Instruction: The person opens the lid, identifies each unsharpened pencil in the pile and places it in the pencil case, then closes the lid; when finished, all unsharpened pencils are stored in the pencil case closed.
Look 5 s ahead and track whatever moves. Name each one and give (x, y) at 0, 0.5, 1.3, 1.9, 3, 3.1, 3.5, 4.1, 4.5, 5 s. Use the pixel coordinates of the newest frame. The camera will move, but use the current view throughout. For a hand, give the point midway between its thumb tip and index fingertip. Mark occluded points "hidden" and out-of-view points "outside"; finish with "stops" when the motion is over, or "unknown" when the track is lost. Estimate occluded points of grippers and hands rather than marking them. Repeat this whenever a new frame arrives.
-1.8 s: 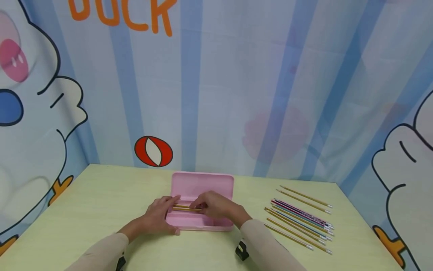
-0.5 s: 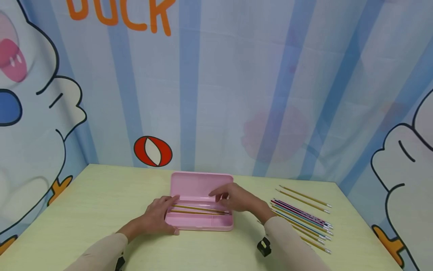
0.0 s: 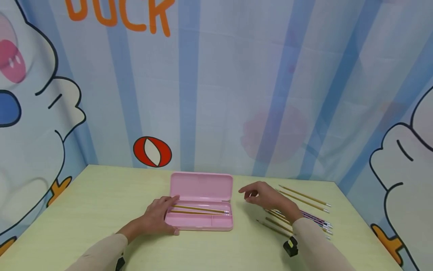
right hand: (240, 191) (261, 195) (284, 200) (289, 202) (292, 205) (292, 205) (291, 206) (290, 206) (290, 206) (288, 203)

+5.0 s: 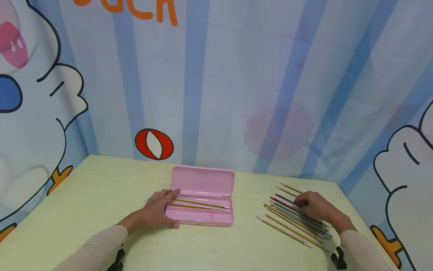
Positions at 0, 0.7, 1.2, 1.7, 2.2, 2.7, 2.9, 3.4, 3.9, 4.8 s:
navy and white striped pencil: (303, 208) (291, 206) (276, 206) (254, 206) (233, 202) (216, 203) (210, 202) (200, 203) (198, 204) (199, 207)
right hand: (289, 202) (276, 198) (262, 199) (243, 198) (223, 196) (208, 197) (202, 197) (195, 198) (194, 198) (207, 195)

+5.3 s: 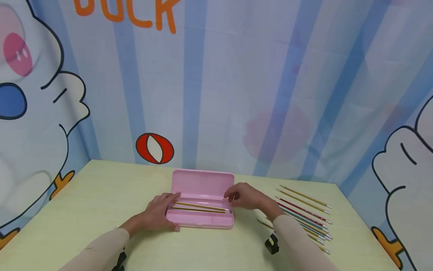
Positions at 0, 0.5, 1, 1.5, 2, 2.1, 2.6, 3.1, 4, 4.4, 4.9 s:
right hand: (226, 196) (249, 196) (265, 199) (277, 200) (284, 203) stops

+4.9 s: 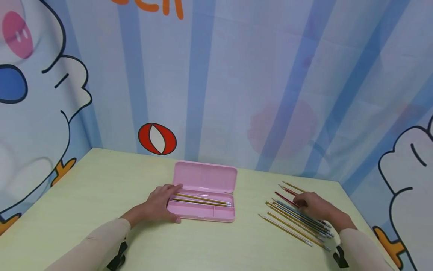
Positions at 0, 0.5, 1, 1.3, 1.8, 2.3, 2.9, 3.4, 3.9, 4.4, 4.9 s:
red and white striped pencil: (302, 209) (304, 209) (295, 204) (288, 203) (274, 201) (250, 198) (224, 196) (206, 199) (201, 200) stops
right hand: (288, 202) (289, 199) (279, 195) (273, 194) (261, 192) (238, 190) (216, 190) (202, 193) (197, 194) (196, 192) (205, 191)

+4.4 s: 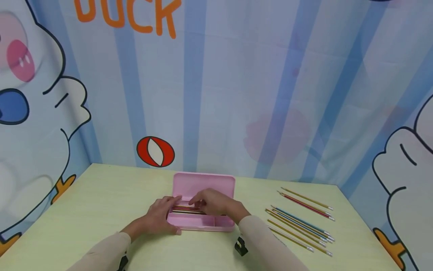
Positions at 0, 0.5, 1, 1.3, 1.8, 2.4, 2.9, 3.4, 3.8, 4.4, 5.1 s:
right hand: (195, 202) (204, 200) (229, 199) (243, 198) (264, 203) (280, 208) (285, 210) (286, 211) (287, 211) (287, 212) (285, 209)

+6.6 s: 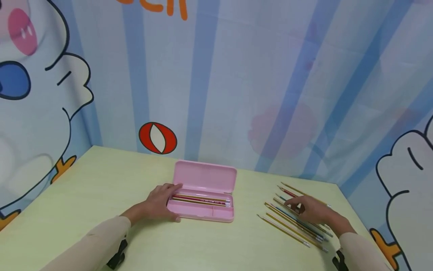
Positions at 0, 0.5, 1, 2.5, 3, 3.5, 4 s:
yellow unsharpened pencil: (302, 217) (300, 212) (289, 212) (222, 198) (212, 199) (202, 200) (200, 200)
right hand: (284, 205) (281, 200) (271, 199) (215, 192) (203, 194) (199, 195) (198, 194)

